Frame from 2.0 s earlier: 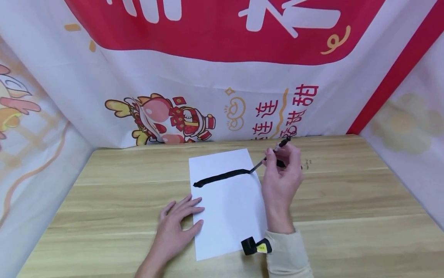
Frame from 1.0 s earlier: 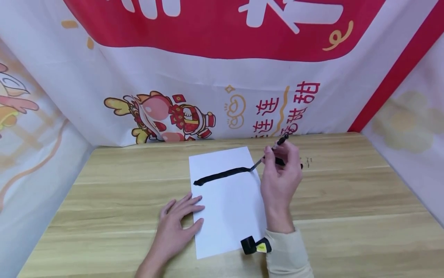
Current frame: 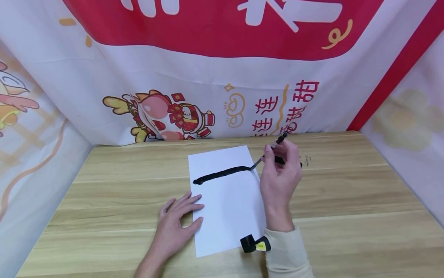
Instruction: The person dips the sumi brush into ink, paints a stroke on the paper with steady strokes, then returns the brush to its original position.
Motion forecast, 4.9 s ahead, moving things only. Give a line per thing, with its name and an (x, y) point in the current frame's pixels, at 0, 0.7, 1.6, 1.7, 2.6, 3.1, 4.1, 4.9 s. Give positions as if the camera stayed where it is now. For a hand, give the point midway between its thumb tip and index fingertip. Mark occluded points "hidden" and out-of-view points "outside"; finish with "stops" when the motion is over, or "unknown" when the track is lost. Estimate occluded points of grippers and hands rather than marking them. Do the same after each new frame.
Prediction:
sumi calligraphy brush: (268, 151) (271, 151) (279, 149) (284, 148) (289, 147) (282, 148) (280, 148) (290, 143)
right hand: (267, 143) (270, 143) (278, 142) (283, 141) (291, 138) (283, 138) (281, 137) (284, 141)

